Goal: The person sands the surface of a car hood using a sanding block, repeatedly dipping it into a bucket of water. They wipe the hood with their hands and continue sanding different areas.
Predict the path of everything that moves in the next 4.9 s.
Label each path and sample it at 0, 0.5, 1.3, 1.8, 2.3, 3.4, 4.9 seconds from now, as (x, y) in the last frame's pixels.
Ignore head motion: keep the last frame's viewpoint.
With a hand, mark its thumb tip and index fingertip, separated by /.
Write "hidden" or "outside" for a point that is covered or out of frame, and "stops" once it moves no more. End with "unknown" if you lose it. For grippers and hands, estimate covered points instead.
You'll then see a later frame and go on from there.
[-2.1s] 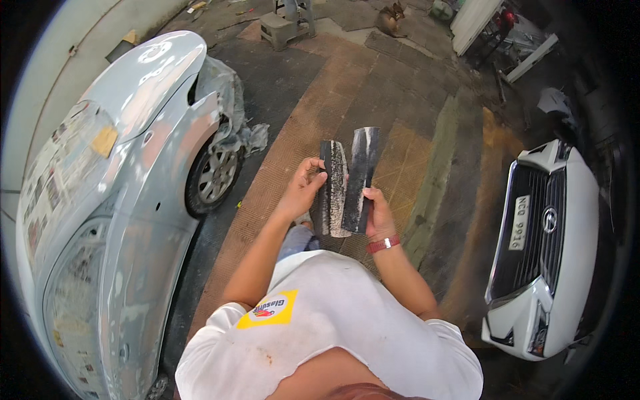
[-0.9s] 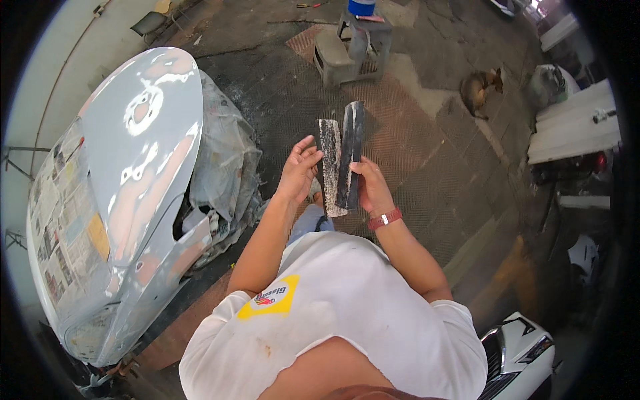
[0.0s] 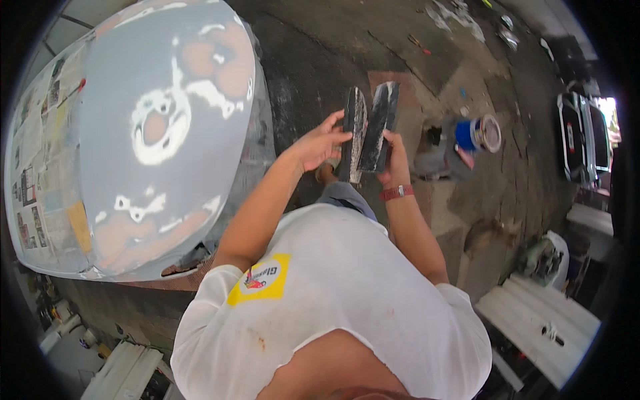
black sanding block: (379, 127) (354, 11) outside outside outside outside (79, 23)
worn sandpaper strip with white residue: (353, 135) (337, 26) outside outside outside outside (81, 23)
left hand: (351, 136)/(348, 114) (336, 29)/(327, 21) outside outside outside outside (82, 22)/(80, 26)
right hand: (385, 129)/(369, 123) (358, 19)/(353, 21) outside outside outside outside (80, 19)/(80, 27)

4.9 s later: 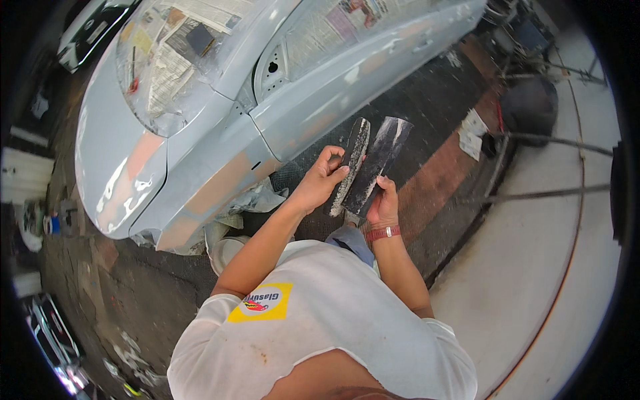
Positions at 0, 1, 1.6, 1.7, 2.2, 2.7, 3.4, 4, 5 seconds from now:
black sanding block: (377, 166) (381, 131) (364, 136) (361, 135) (367, 138) stops
worn sandpaper strip with white residue: (350, 166) (362, 147) (341, 152) (339, 149) (340, 148) stops
left hand: (350, 168)/(347, 156) (369, 147)/(350, 137) (347, 149)/(321, 141) (346, 148)/(320, 141) (345, 147)/(320, 140) (345, 143)/(322, 138) (344, 138)/(323, 134) (346, 145)/(330, 140) (347, 139)/(328, 137)
right hand: (380, 177)/(368, 159) (390, 139)/(367, 131) (375, 143)/(351, 141) (374, 142)/(349, 141) (379, 143)/(355, 141) (381, 139)/(357, 140) stops

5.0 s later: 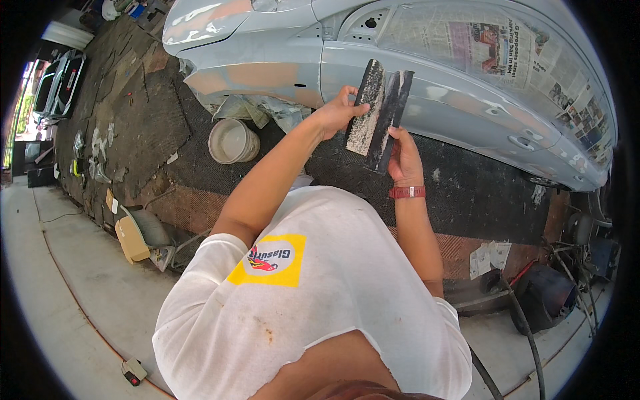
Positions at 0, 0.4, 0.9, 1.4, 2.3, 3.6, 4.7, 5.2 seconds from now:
black sanding block: (389, 121) (392, 125) (395, 124) (392, 121) (390, 116) (388, 122) (391, 119) (371, 106)
worn sandpaper strip with white residue: (366, 107) (369, 109) (371, 106) (363, 108) (357, 109) (359, 121) (350, 109) (241, 120)
left hand: (371, 105)/(362, 95) (370, 98)/(368, 98) (371, 96)/(370, 98) (369, 107)/(364, 99) (363, 113)/(355, 100) (366, 126)/(362, 113) (357, 113)/(357, 102) (242, 114)/(238, 113)
right hand: (392, 128)/(383, 119) (392, 134)/(384, 122) (394, 134)/(387, 121) (394, 135)/(385, 121) (395, 124)/(380, 113) (392, 132)/(382, 124) (394, 128)/(384, 115) (379, 112)/(374, 102)

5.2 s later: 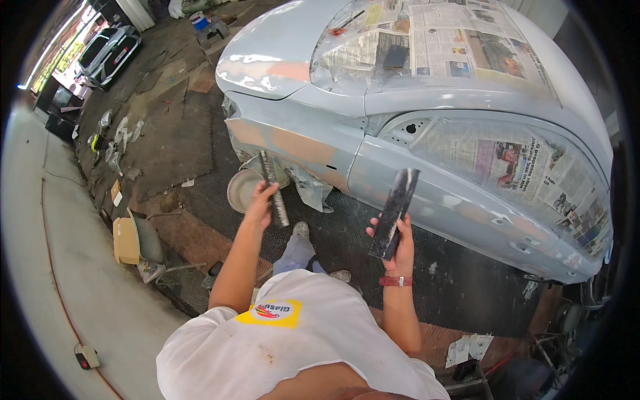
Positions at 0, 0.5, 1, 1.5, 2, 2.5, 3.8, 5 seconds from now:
black sanding block: (394, 213) (343, 108) (371, 17) (357, 29) (262, 127) (255, 157) (222, 224) (210, 222)
worn sandpaper strip with white residue: (274, 189) (228, 173) (195, 168) (206, 184) (250, 132) (240, 157) (209, 227) (201, 229)
dark sandpaper strip with tan backing: hidden (345, 109) (371, 35) (380, 37) stops
left hand: (276, 184)/(273, 180) (225, 166)/(227, 167) (185, 165)/(196, 167) (207, 186)/(200, 182) (267, 153)/(257, 135) (262, 180)/(233, 158) (219, 233)/(223, 221) (217, 233)/(218, 221)
right hand: (400, 221)/(397, 209) (357, 103)/(336, 105) (370, 32)/(381, 23) (348, 37)/(355, 31) (276, 136)/(270, 129) (262, 170)/(263, 149) (233, 244)/(225, 221) (226, 242)/(209, 217)

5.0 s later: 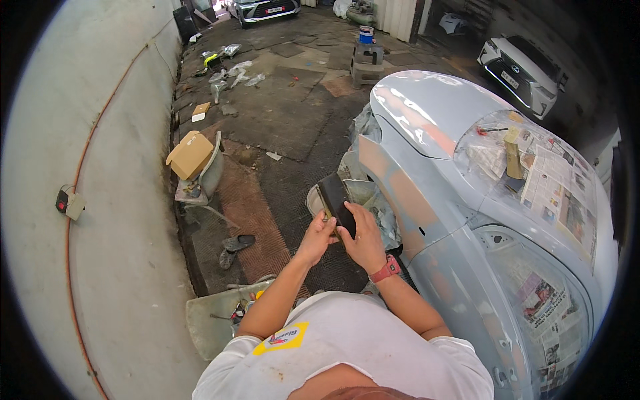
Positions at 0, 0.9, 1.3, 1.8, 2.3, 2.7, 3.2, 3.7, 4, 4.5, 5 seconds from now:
black sanding block: (338, 205) (298, 227) (279, 231) (297, 208) (360, 195) (388, 184) (407, 181) (374, 173) (333, 157) (306, 155) (305, 194)
worn sandpaper strip with white residue: (325, 204) (297, 235) (281, 241) (287, 215) (349, 195) (378, 183) (398, 179) hidden hidden hidden hidden
left hand: (334, 217)/(337, 208) (281, 221)/(284, 216) (266, 234)/(268, 230) (301, 224)/(301, 219) (357, 204)/(357, 200) (382, 190)/(382, 187) (401, 186)/(400, 184) (369, 180)/(369, 179) (330, 165)/(330, 166) (304, 160)/(306, 163) (303, 192)/(299, 205)
right hand: (343, 229)/(349, 201) (241, 170)/(207, 135) (258, 78)/(242, 60) (315, 236)/(311, 211) (369, 221)/(372, 199) (395, 208)/(399, 183) (415, 204)/(418, 181) (385, 194)/(384, 172) (343, 182)/(340, 162) (313, 176)/(312, 157) (316, 205)/(313, 198)

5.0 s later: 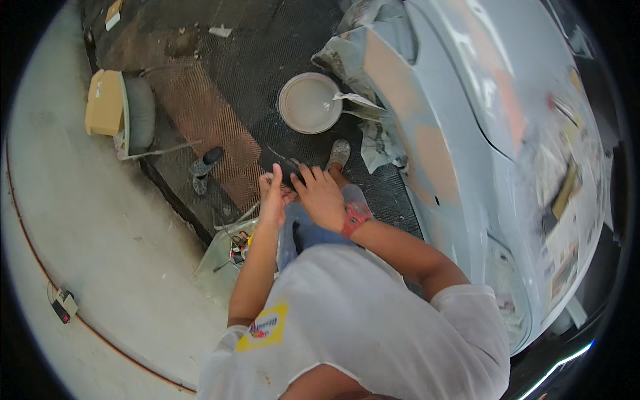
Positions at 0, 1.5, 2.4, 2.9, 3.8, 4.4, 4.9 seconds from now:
black sanding block: (281, 168) (309, 179) (309, 177) (316, 120) (440, 176) (421, 145) (426, 150)
left hand: (277, 165)/(274, 175) (297, 169)/(309, 167) (301, 166)/(312, 165) (315, 120)/(311, 116) (447, 172)/(431, 154) (431, 139)/(407, 122) (431, 144)/(412, 128)
right hand: (304, 196)/(297, 181) (321, 116)/(325, 106) (341, 109)/(335, 113) (309, 142)/(316, 153) (489, 125)/(494, 101) (487, 125)/(493, 100) unknown

